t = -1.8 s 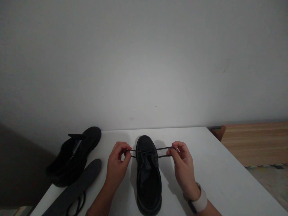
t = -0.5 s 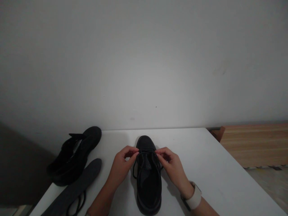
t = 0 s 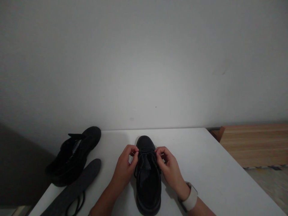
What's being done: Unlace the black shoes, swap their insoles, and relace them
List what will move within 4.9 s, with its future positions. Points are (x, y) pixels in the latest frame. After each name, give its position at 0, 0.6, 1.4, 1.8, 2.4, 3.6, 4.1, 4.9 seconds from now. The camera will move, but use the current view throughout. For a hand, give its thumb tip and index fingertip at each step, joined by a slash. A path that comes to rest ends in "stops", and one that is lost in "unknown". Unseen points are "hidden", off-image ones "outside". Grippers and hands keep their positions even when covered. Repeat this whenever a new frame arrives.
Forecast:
black shoelace: (147, 152) (147, 154) (147, 153) (148, 155) (149, 157) (151, 157) stops
left hand: (138, 152)/(139, 153) (138, 154)/(137, 153) (138, 152)/(136, 155) (137, 154)/(133, 158) (138, 154)/(137, 157) (137, 154)/(134, 157) (126, 144)/(120, 159) (127, 151)/(126, 155)
right hand: (156, 153)/(156, 155) (157, 153)/(157, 152) (158, 151)/(159, 157) (159, 153)/(163, 151) (161, 152)/(163, 149) (167, 152)/(169, 152) (174, 145)/(177, 145) (184, 142)/(181, 142)

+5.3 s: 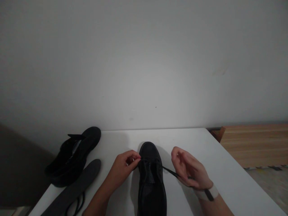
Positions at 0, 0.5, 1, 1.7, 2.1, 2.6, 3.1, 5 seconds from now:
black shoelace: (151, 161) (150, 160) (150, 158) (150, 151) (148, 147) (154, 153) (140, 148) hidden
left hand: (140, 159)/(141, 161) (140, 158)/(142, 159) (140, 158)/(142, 160) (134, 154)/(134, 153) (125, 147)/(123, 144) (134, 157)/(129, 159) (88, 154)/(95, 155) unknown
right hand: (181, 152)/(173, 160) (156, 159)/(155, 158) (158, 156)/(156, 157) (169, 149)/(171, 146) (170, 149)/(171, 148) (185, 151)/(187, 152) (180, 147)/(180, 149) (160, 161)/(154, 162)

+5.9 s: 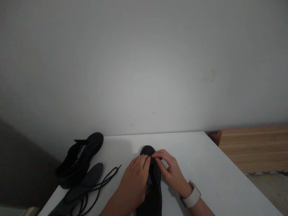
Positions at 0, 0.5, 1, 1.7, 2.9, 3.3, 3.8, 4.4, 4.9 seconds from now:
black shoe: (153, 183) (153, 180) (153, 180) (152, 178) (150, 181) (151, 180) (151, 186) (151, 188) (150, 189)
left hand: (142, 185)/(151, 160) (144, 183)/(150, 160) (147, 172)/(150, 163) (146, 153)/(144, 162) (145, 148)/(146, 155) (146, 160)/(147, 152) (145, 159)/(148, 155) (144, 158)/(147, 154) (142, 161)/(147, 158)
right hand: (157, 158)/(151, 159) (159, 155)/(154, 157) (159, 155)/(154, 157) (161, 154)/(159, 147) (158, 169)/(151, 162) (157, 166)/(150, 160) (155, 165)/(152, 154) (155, 164)/(149, 155) (154, 164)/(149, 155)

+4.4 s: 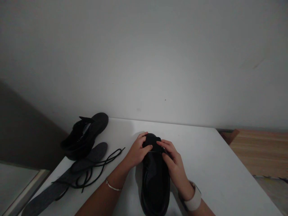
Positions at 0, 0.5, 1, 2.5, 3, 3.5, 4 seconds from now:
black shoe: (155, 175) (155, 176) (154, 177) (150, 169) (146, 176) (148, 182) (150, 157)
gray insole: hidden hidden hidden hidden hidden (147, 173) (98, 174)
left hand: (151, 146)/(154, 142) (150, 148)/(154, 146) (144, 153)/(154, 143) (145, 148)/(154, 142) stops
right hand: (163, 153)/(157, 144) (162, 153)/(157, 143) (160, 152)/(156, 144) (152, 184)/(148, 189) (153, 180)/(145, 179) (150, 177)/(150, 178) (99, 214)/outside

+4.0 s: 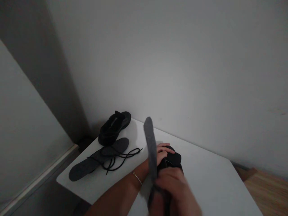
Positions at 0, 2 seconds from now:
black shoe: (170, 164) (140, 133)
gray insole: (152, 158) (105, 169)
left hand: (166, 154)/(175, 152) (173, 166)/(174, 159)
right hand: (160, 184)/(154, 182) (139, 146)/(137, 148)

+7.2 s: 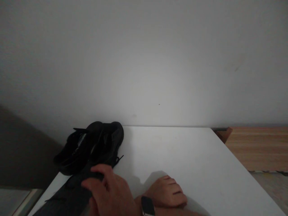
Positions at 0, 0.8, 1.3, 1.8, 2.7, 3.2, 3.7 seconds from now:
black shoe: (107, 146) (124, 154) (158, 180) (152, 189) (152, 182) (147, 194) (140, 212)
gray insole: (82, 193) (82, 193) (82, 193) (82, 193) (74, 208) (145, 198) (145, 174)
right hand: (95, 193)/(88, 171) (113, 199)/(133, 197) outside outside (93, 173)/(95, 169) (140, 147)/(149, 140) (138, 172)/(143, 165)

